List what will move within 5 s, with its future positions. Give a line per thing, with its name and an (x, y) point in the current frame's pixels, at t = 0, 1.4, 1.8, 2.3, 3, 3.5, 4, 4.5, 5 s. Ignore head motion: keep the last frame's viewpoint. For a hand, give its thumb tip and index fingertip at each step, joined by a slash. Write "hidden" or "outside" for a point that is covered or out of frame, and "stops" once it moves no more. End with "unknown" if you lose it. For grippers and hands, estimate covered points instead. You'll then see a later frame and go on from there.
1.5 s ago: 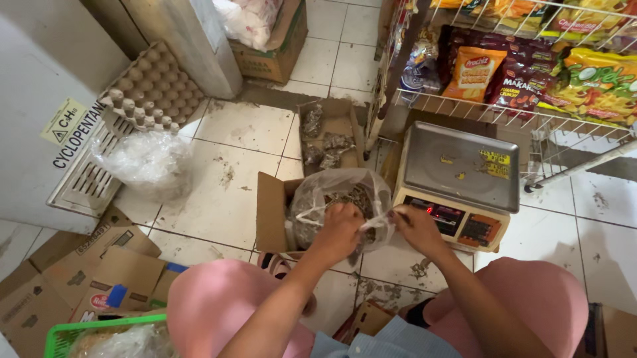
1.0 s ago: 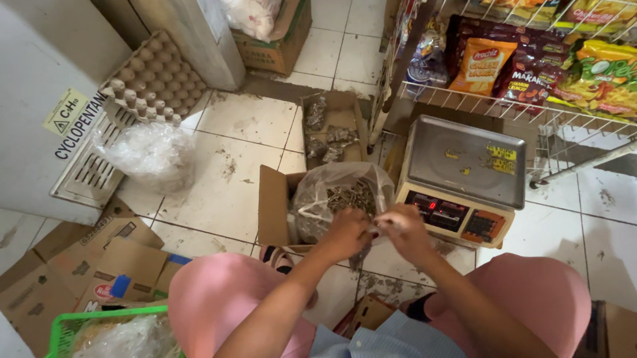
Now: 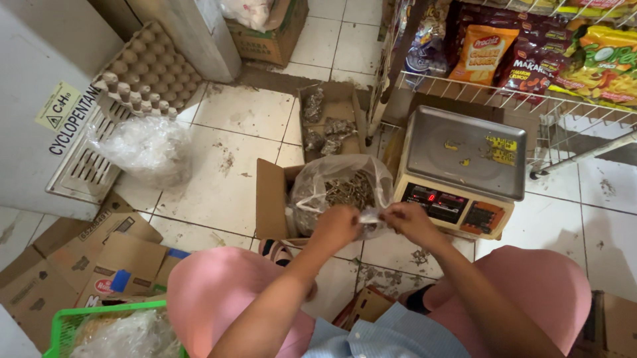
small plastic bag of dried fish: (370, 223) (371, 217) (381, 213) (416, 200) (433, 199) (415, 216) (407, 217) (421, 220) (419, 226)
left hand: (357, 228)/(356, 223) (365, 205)/(364, 198) (377, 199)/(375, 194) (416, 194)/(415, 187) (428, 193)/(429, 189) (410, 202)/(410, 204) (397, 206)/(399, 203) (417, 213)/(424, 207) (407, 210)/(411, 207)
right hand: (384, 218)/(381, 220) (374, 213)/(376, 205) (388, 209)/(389, 201) (426, 203)/(428, 196) (444, 195)/(446, 190) (424, 212)/(423, 210) (411, 213)/(411, 208) (423, 210)/(426, 204) (424, 216)/(425, 211)

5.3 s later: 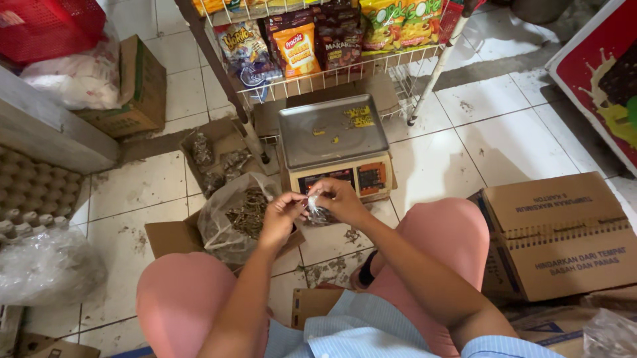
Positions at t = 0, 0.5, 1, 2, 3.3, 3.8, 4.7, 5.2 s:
small plastic bag of dried fish: (317, 211) (307, 206) (307, 214) (313, 226) (325, 219) (311, 232) (268, 231) (275, 235)
left hand: (305, 203)/(308, 200) (302, 196)/(304, 198) (299, 205)/(301, 202) (319, 209)/(321, 206) (325, 202)/(330, 202) (310, 205)/(314, 207) (258, 225)/(251, 218) (265, 226)/(260, 224)
right hand: (313, 200)/(311, 195) (309, 201)/(310, 196) (303, 209)/(306, 202) (314, 190)/(321, 192) (328, 187)/(327, 187) (316, 180)/(315, 179) (280, 245)/(271, 228) (283, 239)/(278, 227)

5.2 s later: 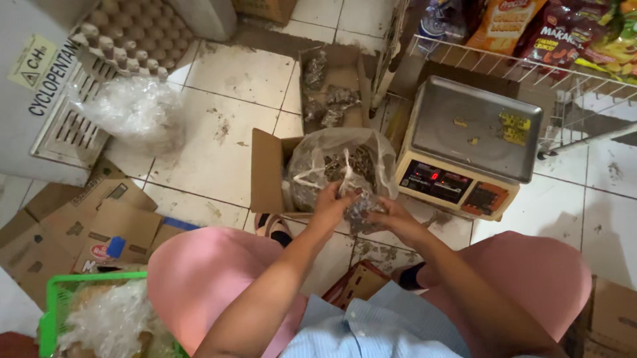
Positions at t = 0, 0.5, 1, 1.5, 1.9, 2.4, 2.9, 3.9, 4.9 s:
small plastic bag of dried fish: (360, 206) (367, 132) hidden hidden hidden hidden hidden hidden hidden
small clear plastic bag: hidden hidden hidden hidden (367, 195) (365, 184) (359, 171) stops
left hand: (357, 193)/(348, 187) (302, 169)/(305, 167) (305, 155)/(302, 148) (325, 168)/(322, 155) (354, 194)/(349, 183) (336, 171)/(335, 169) (311, 154)/(315, 155) (313, 155)/(312, 159) (309, 160)/(307, 162)
right hand: (368, 215)/(365, 199) (388, 147)/(385, 141) (302, 196)/(300, 191) (320, 174)/(319, 167) (371, 183)/(369, 173) (394, 192)/(391, 180) (419, 168)/(414, 164) (421, 163)/(418, 156) (422, 167)/(418, 163)

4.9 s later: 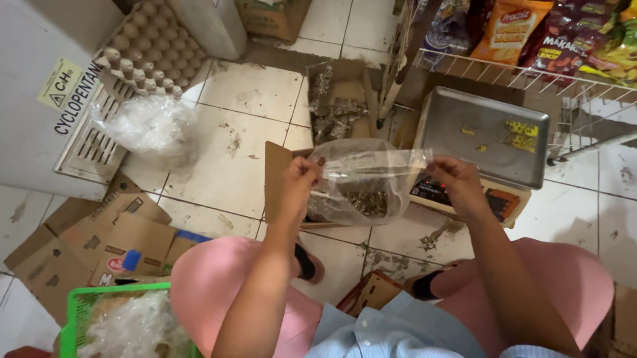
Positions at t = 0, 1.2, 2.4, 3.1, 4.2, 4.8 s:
small clear plastic bag: (370, 171) (378, 198) (368, 181) (319, 159) (327, 165) (325, 164)
left hand: (318, 166)/(316, 168) (372, 206)/(366, 191) (359, 186)/(356, 178) (309, 158)/(307, 154) (318, 164)/(315, 157) (316, 165)/(313, 159)
right hand: (433, 169)/(429, 164) (393, 192)/(392, 192) (379, 191)/(379, 180) (355, 205)/(349, 172) (354, 208)/(342, 185) (350, 203)/(341, 183)

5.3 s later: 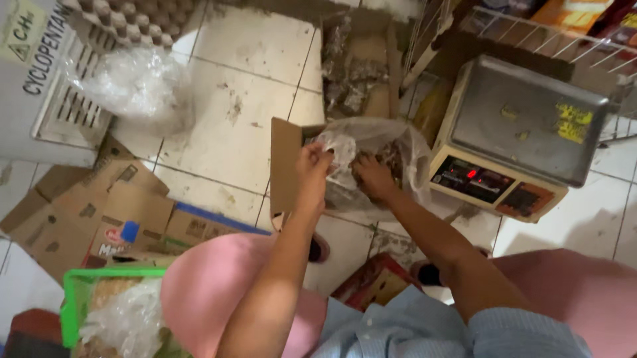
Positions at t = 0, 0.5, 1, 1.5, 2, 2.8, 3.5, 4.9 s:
small clear plastic bag: (339, 151) (343, 156) (356, 163) (366, 172) (365, 173) (382, 181) (382, 178) (382, 173)
handful of small dried fish: hidden (369, 176) (393, 170) (390, 171) (388, 172) (385, 168) (389, 164) hidden
left hand: (328, 155)/(324, 145) (332, 154)/(328, 148) (354, 155)/(345, 151) (362, 155)/(357, 156) (356, 155)/(353, 156) (379, 171)/(380, 160) (383, 168)/(386, 159) (377, 175)/(380, 158)
right hand: (360, 187)/(352, 170) (373, 182)/(372, 166) (398, 180)/(396, 155) (389, 185)/(385, 159) (390, 190)/(383, 162) (389, 181)/(381, 163) (388, 169)/(386, 161) (394, 175)/(384, 165)

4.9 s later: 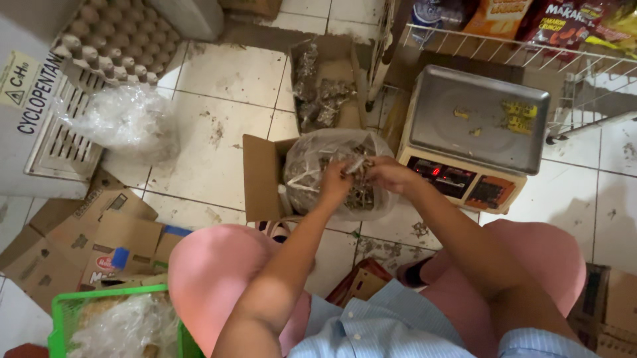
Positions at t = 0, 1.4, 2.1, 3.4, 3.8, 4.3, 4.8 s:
small clear plastic bag: (354, 173) (339, 173) (328, 173) (342, 169) (345, 173) (349, 176) (351, 174)
left hand: (350, 176)/(351, 160) (327, 161)/(329, 158) (318, 163)/(318, 160) (334, 154)/(337, 150) (341, 158)/(344, 156) (347, 167)/(349, 157) (345, 163)/(344, 154)
right hand: (365, 174)/(356, 166) (354, 169)/(357, 167) (348, 199)/(343, 179) (358, 172)/(350, 153) (357, 176)/(351, 165) (357, 172)/(353, 165) (352, 168)/(352, 161)

